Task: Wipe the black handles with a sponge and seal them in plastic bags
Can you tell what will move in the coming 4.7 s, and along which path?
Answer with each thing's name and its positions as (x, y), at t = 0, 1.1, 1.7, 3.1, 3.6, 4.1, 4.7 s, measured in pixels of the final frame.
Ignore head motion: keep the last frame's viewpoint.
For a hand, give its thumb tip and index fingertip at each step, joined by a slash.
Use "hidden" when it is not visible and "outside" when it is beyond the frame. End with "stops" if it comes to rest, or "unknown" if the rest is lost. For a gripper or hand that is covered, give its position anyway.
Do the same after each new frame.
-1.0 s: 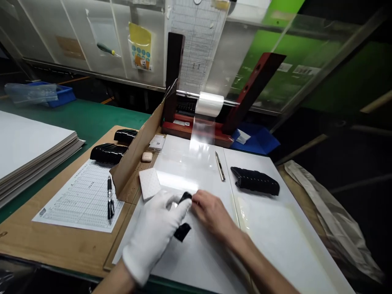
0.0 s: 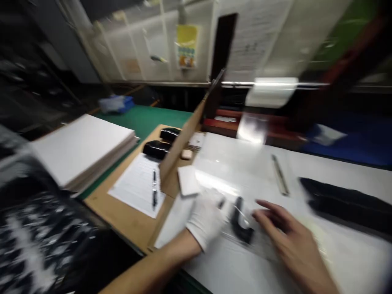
black curved handle: hidden (331, 197) outside outside outside outside hidden
white sponge: (189, 180) (189, 180) (189, 180) (233, 290) (221, 285) outside (191, 288)
left hand: (231, 201)/(228, 215) (362, 207)/(341, 209) (227, 289)/outside outside/(217, 282) outside/(199, 292) outside/(199, 283) unknown
right hand: (259, 214)/(260, 207) outside outside outside outside outside outside/(191, 282)

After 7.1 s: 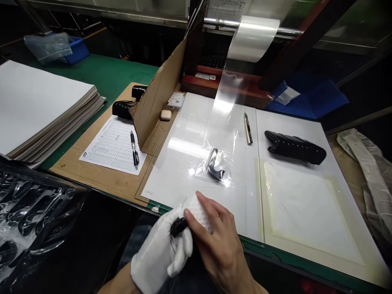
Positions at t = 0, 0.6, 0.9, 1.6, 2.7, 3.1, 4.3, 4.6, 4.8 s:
black curved handle: (179, 226) (187, 216) (180, 225) (179, 225) (162, 224) (156, 224) hidden outside outside
white sponge: (196, 212) (211, 200) (203, 207) (200, 213) (189, 202) (173, 144) (176, 145) stops
left hand: (187, 207)/(189, 237) (193, 226)/(187, 239) (182, 212)/(187, 236) (199, 232)/(197, 224) (173, 217)/(176, 198) (164, 224)/(167, 201) unknown
right hand: (206, 221)/(193, 205) (208, 218)/(199, 198) (208, 222)/(197, 202) (198, 241)/(185, 224) (185, 217)/(177, 197) (181, 154)/(181, 141) (314, 252)/(305, 243) unknown

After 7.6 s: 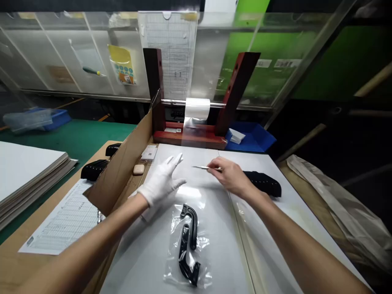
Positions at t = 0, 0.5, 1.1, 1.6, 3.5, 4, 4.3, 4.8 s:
black curved handle: (183, 257) (183, 257) (183, 257) (182, 256) outside outside outside outside
silver utility knife: (207, 168) (217, 173) (201, 177) (204, 180) stops
clear plastic bag: (189, 243) (190, 235) (186, 239) (188, 245) outside outside outside hidden
left hand: (184, 182)/(182, 158) (184, 176)/(182, 162) (186, 173)/(185, 163) (185, 247)/(193, 249) unknown
right hand: (209, 166)/(209, 167) (217, 170)/(212, 175) (199, 186)/(200, 191) (210, 246)/(201, 248) unknown

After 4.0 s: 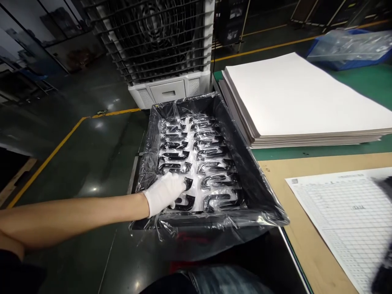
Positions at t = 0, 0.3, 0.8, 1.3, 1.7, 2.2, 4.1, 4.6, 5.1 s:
large white paper sheet: (294, 96) (294, 96) (294, 96) (292, 95) (291, 92) (307, 98) hidden hidden (229, 178)
left hand: (175, 205)/(183, 190) (179, 206)/(196, 197) (179, 191)/(190, 175) (166, 164)/(171, 160) (166, 164)/(173, 159) (166, 159)/(169, 153) unknown

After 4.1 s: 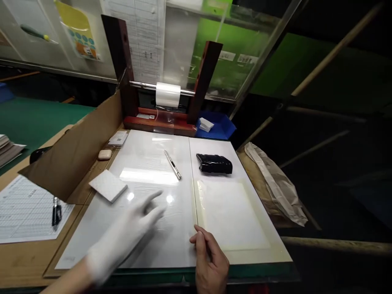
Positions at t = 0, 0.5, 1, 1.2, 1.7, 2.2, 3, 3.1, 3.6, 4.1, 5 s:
black curved handle: hidden (200, 169) (119, 253) (68, 269) (86, 259) (88, 274) outside outside outside outside (104, 265)
white sponge: (108, 185) (108, 185) (108, 185) (108, 185) (143, 200) (111, 269) (124, 251) (105, 286) (103, 286) (107, 256) (137, 239)
left hand: (168, 199)/(165, 191) (205, 167)/(201, 180) (97, 244)/(113, 281) (60, 273)/(70, 279) (96, 251)/(101, 235) (113, 258)/(124, 245) outside/(105, 264) outside/(104, 263) (97, 293)/(104, 261) (74, 267)/(108, 257) (82, 257)/(113, 245)
right hand: (202, 233)/(197, 228) (204, 230)/(198, 228) (141, 239)/(141, 254) (100, 232)/(105, 233) (121, 222)/(127, 199) (107, 280)/(89, 261) (112, 282)/(94, 263) (110, 286)/(86, 273) (109, 276)/(96, 266) (111, 268)/(91, 257) (125, 267)/(108, 247)

